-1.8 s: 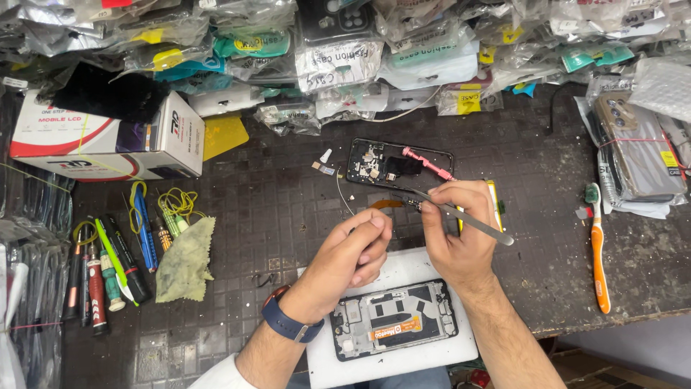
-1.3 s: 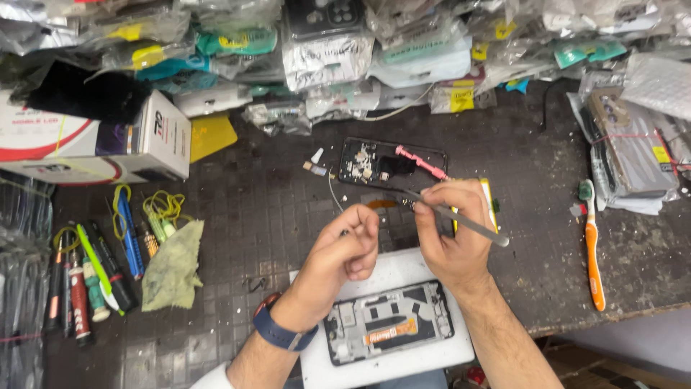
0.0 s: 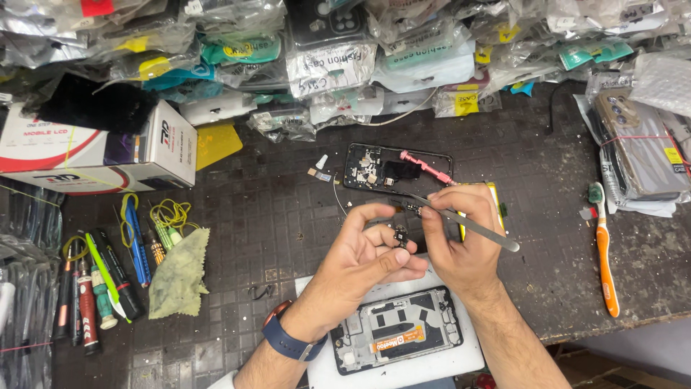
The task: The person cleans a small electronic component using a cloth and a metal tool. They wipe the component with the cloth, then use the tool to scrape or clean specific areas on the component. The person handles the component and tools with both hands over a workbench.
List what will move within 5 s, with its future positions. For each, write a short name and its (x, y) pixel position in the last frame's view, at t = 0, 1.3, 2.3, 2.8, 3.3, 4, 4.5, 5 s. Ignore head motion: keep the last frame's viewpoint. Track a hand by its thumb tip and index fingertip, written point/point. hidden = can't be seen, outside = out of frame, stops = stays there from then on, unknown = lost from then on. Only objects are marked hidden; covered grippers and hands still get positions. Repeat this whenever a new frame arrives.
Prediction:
long silver metal tweezers: (466, 223) (483, 262) (461, 312) (461, 314) (462, 336) (451, 381) outside (440, 386)
small black circuit board: (401, 237) (374, 313) (381, 306) (382, 308) (385, 310) (386, 312) (382, 310) (383, 306)
left hand: (400, 252)/(396, 213) (369, 311)/(378, 299) (376, 306)/(381, 286) (378, 308)/(383, 285) (380, 308)/(388, 290) (381, 313)/(389, 295) (378, 310)/(386, 297) (378, 307)/(386, 290)
right hand: (426, 205)/(440, 201) (430, 268)/(442, 254) (422, 318)/(422, 308) (421, 319)/(421, 311) (407, 327)/(412, 322) (399, 337)/(410, 336) (393, 344)/(395, 349) (404, 335)/(416, 343)

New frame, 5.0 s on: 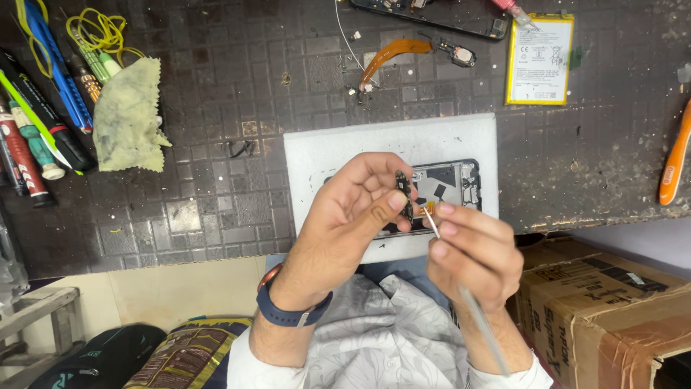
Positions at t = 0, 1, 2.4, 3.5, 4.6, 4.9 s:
long silver metal tweezers: (465, 293) (506, 262) (485, 289) (448, 291) (494, 243) (495, 256)
left hand: (399, 196)/(410, 174) (400, 187)/(420, 167) (409, 196)/(424, 182) (399, 196)/(415, 188) (399, 201)/(416, 190) (400, 201)/(410, 195)
right hand: (426, 230)/(443, 242) (435, 223)/(457, 224) (420, 207)/(434, 220) (406, 229)/(424, 239) (473, 205)/(501, 195) (472, 212)/(490, 201)

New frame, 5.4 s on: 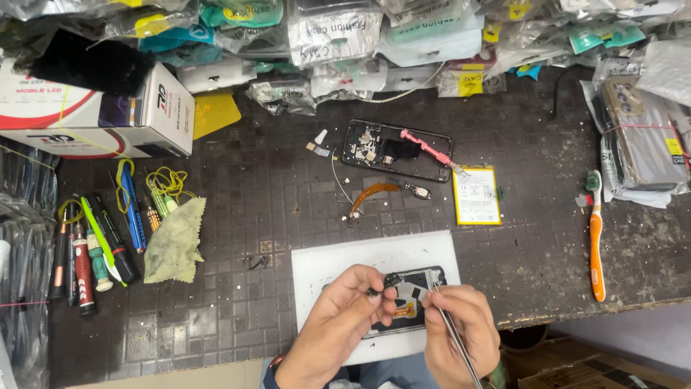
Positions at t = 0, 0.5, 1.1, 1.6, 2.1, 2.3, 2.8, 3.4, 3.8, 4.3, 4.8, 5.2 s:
long silver metal tweezers: (457, 338) (472, 342) (509, 333) (508, 333) (485, 325) (485, 324) (487, 321) (477, 330) (453, 354) (435, 365) (451, 357) (486, 331)
small black circuit board: (376, 295) (386, 296) (385, 306) (391, 310) (393, 306) (393, 305) (394, 306) (396, 308) (401, 315) (399, 314) (394, 310) (391, 308)
left hand: (374, 299)/(381, 290) (373, 298)/(387, 298) (381, 302)/(395, 282) (386, 307)/(396, 291) (388, 302)/(401, 286) (389, 302)/(403, 284) (389, 302)/(403, 284) (392, 305)/(405, 287) (394, 312)/(405, 292) (392, 310)/(403, 291) (385, 306)/(395, 288) (384, 303)/(398, 290)
right hand: (429, 304)/(437, 294) (431, 316)/(432, 303) (460, 316)/(445, 292) (451, 317)/(450, 299) (430, 314)/(438, 297) (427, 312)/(437, 296) (429, 310)/(440, 296) (414, 304)/(426, 299) (408, 316)/(427, 309) (400, 317)/(416, 314) (413, 306)/(425, 301) (431, 315)/(442, 300)

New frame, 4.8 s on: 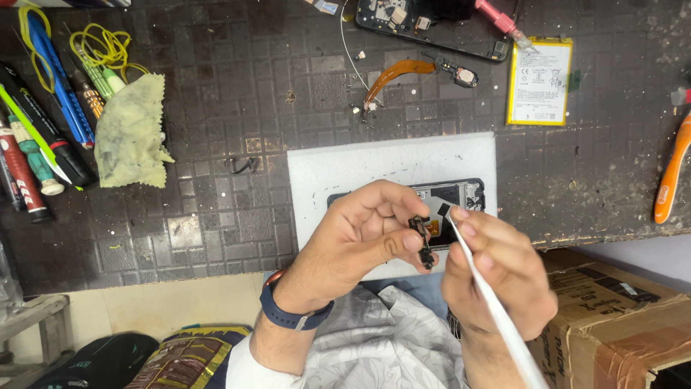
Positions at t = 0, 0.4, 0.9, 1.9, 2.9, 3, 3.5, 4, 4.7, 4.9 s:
long silver metal tweezers: (497, 308) (565, 293) (548, 306) (552, 302) (479, 329) (477, 329) (461, 321) (474, 326) (526, 271) (521, 267)
small black circuit board: (422, 241) (418, 237) (417, 239) (421, 240) (430, 250) (428, 252) (422, 257) (422, 261) (420, 248) (421, 246)
left hand: (412, 236)/(426, 212) (410, 232)/(428, 214) (408, 233)/(427, 217) (415, 233)/(434, 217) (417, 244)/(437, 218) (416, 246)/(435, 220) (410, 246)/(427, 230) (411, 251)/(427, 234) (410, 241)/(429, 224) (412, 238)/(429, 224)
right hand: (448, 238)/(471, 236) (484, 261)/(497, 238) (467, 266)/(489, 248) (457, 249)/(470, 245) (429, 266)/(458, 267) (426, 269)/(456, 271) (420, 273)/(444, 283) (422, 268)/(459, 278) (487, 257)/(486, 244) (498, 253)/(500, 236)

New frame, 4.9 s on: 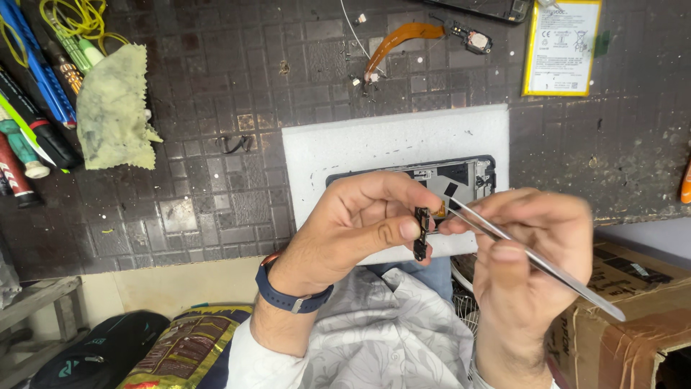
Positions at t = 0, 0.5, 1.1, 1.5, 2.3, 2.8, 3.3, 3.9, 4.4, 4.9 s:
long silver metal tweezers: (533, 257) (565, 280) (563, 283) (564, 279) (564, 314) (521, 320) (479, 322) (457, 310) (461, 309) (473, 271)
left hand: (412, 225)/(431, 208) (412, 220)/(434, 194) (416, 225)/(429, 200) (416, 223)/(433, 198) (418, 225)/(434, 201) (420, 224)/(434, 198) (417, 230)/(430, 203) (410, 224)/(418, 205) (406, 227)/(412, 211) (414, 237)/(416, 219)
right hand: (508, 242)/(511, 222) (520, 272)/(530, 249) (501, 252)/(525, 242) (495, 250)/(521, 238) (470, 255)/(496, 241) (450, 260)/(480, 250) (431, 269)/(466, 267) (412, 265)/(437, 265) (422, 260)/(442, 270) (449, 255)/(470, 254)

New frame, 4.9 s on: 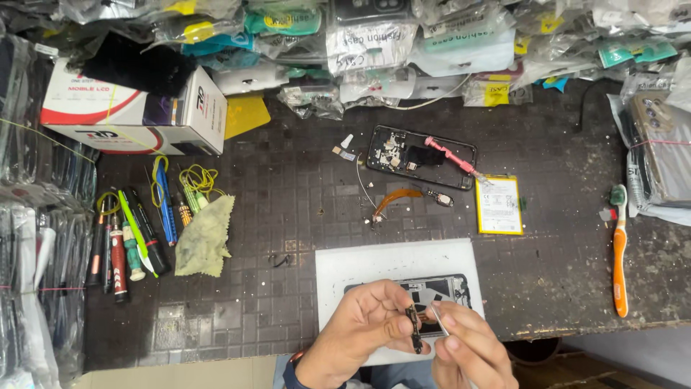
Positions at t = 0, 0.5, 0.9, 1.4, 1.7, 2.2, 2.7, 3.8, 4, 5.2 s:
long silver metal tweezers: (453, 352) (479, 347) (487, 340) (500, 320) (509, 308) (516, 296) (514, 289) (504, 285) (505, 287) (503, 293)
small black circuit board: (415, 330) (418, 331) (417, 332) (413, 317) (412, 318) (409, 313) (412, 305) (403, 307) (407, 309) (402, 306)
left hand: (406, 322)/(408, 310) (410, 324)/(413, 311) (411, 324)/(412, 313) (405, 311)/(409, 297) (406, 312)/(420, 294) (405, 309)/(414, 294) (406, 302)/(414, 290) (398, 296)/(407, 289) (396, 301)/(407, 295) (393, 297)/(419, 291)
right hand: (435, 340)/(449, 337) (440, 316)/(453, 311) (442, 308)/(451, 301) (459, 308)/(464, 296) (472, 303)/(474, 292) (487, 292)/(484, 285) (482, 286)/(481, 277) (467, 282)/(470, 271) (468, 287)/(471, 274) (467, 293)/(469, 281)

